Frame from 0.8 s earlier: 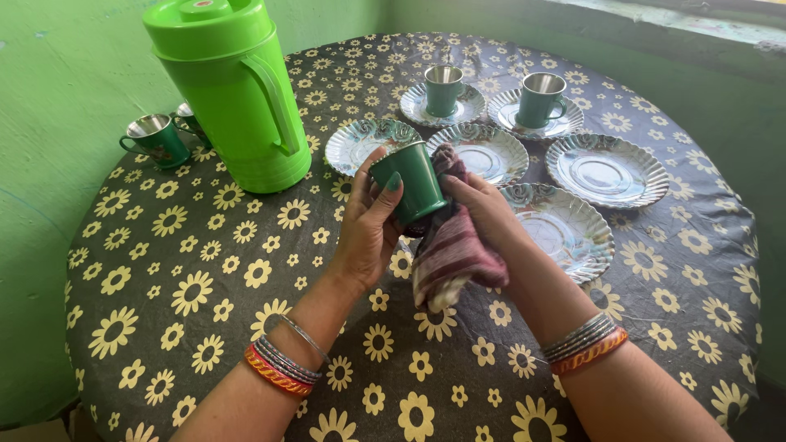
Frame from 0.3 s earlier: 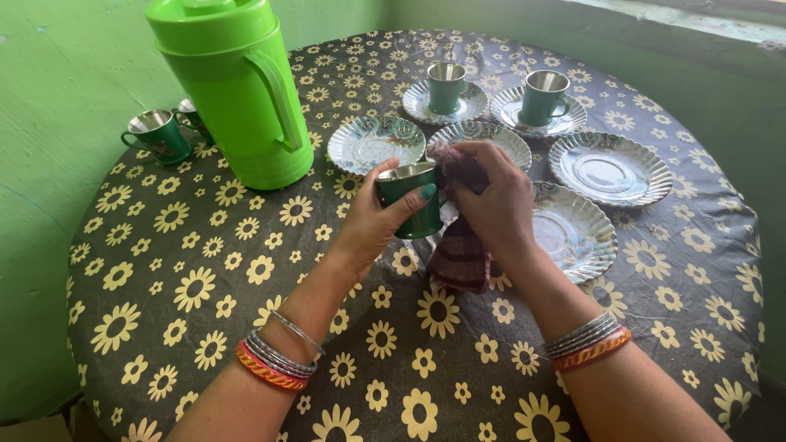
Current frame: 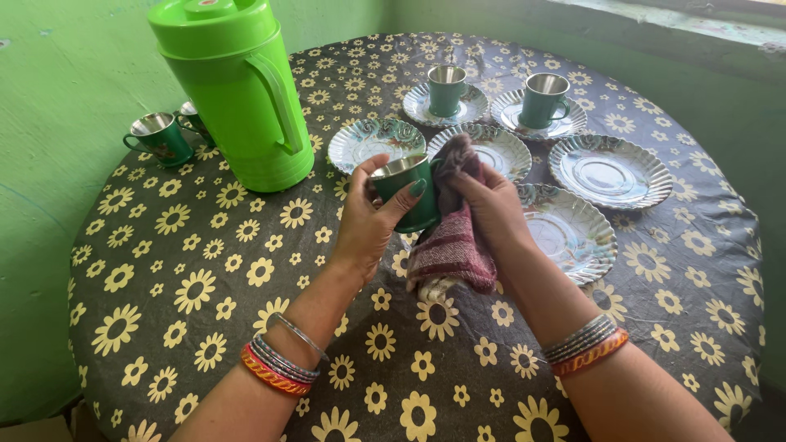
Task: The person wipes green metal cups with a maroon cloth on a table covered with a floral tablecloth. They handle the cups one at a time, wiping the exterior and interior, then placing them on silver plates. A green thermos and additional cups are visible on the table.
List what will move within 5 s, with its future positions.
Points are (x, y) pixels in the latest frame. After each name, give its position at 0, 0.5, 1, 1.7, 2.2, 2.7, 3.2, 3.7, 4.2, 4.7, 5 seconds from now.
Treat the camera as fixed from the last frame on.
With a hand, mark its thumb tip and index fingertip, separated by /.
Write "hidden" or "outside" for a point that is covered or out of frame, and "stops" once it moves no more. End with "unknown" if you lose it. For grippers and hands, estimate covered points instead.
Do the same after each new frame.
green metal cup: (407, 193) (419, 190) (413, 194) (407, 197) (398, 195) (395, 195) (397, 197) (387, 195) (390, 193) stops
maroon plaid cloth: (452, 230) (448, 230) (449, 233) (447, 235) (455, 241) (468, 251) (465, 250) (453, 253) (447, 252) (456, 258) (447, 249)
left hand: (416, 187)/(390, 157) (441, 210)/(406, 143) (432, 216)/(400, 153) (422, 196)/(398, 158) (396, 181)/(397, 167) (387, 167)/(398, 177) (391, 171)/(400, 180) (392, 169)/(395, 179) (398, 174)/(382, 147) (401, 177)/(389, 144) (407, 185)/(385, 149)
right hand: (452, 172)/(447, 165) (456, 175)/(452, 165) (450, 178)/(460, 159) (449, 181)/(449, 166) (453, 178)/(448, 160) (449, 197)/(442, 178) (448, 196)/(444, 178) (454, 207)/(435, 183) (440, 189)/(439, 174) (450, 180)/(442, 176) (451, 175)/(448, 168)

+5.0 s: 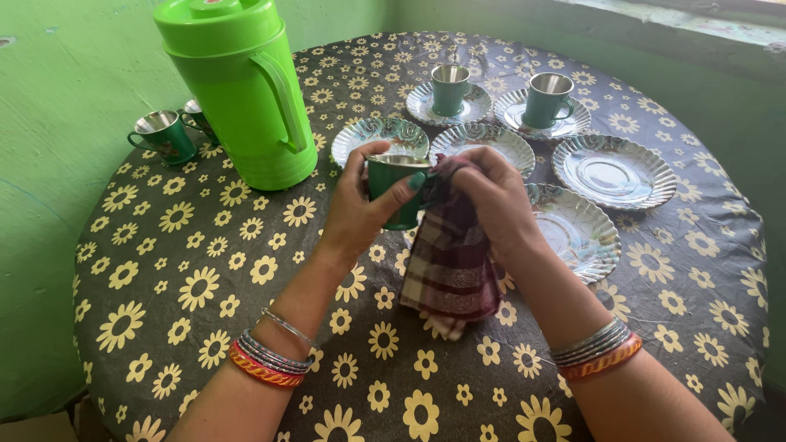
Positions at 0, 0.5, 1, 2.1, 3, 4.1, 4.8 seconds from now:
green metal cup: (398, 192) (391, 182) (381, 176) (377, 174) (369, 175) (390, 192) (399, 190)
maroon plaid cloth: (451, 249) (440, 247) (453, 233) (422, 248) (442, 272) (432, 251) (437, 261)
left hand: (411, 184)/(389, 148) (387, 165)/(385, 158) (362, 160)/(368, 159) (368, 162)/(358, 165) (356, 161)/(350, 166) (418, 218)/(391, 154) (380, 172)/(388, 174)
right hand: (455, 175)/(452, 167) (447, 180)/(449, 169) (481, 155)/(486, 150) (441, 194)/(448, 176) (428, 223)/(429, 205) (414, 222)/(419, 183) (414, 196)/(416, 186)

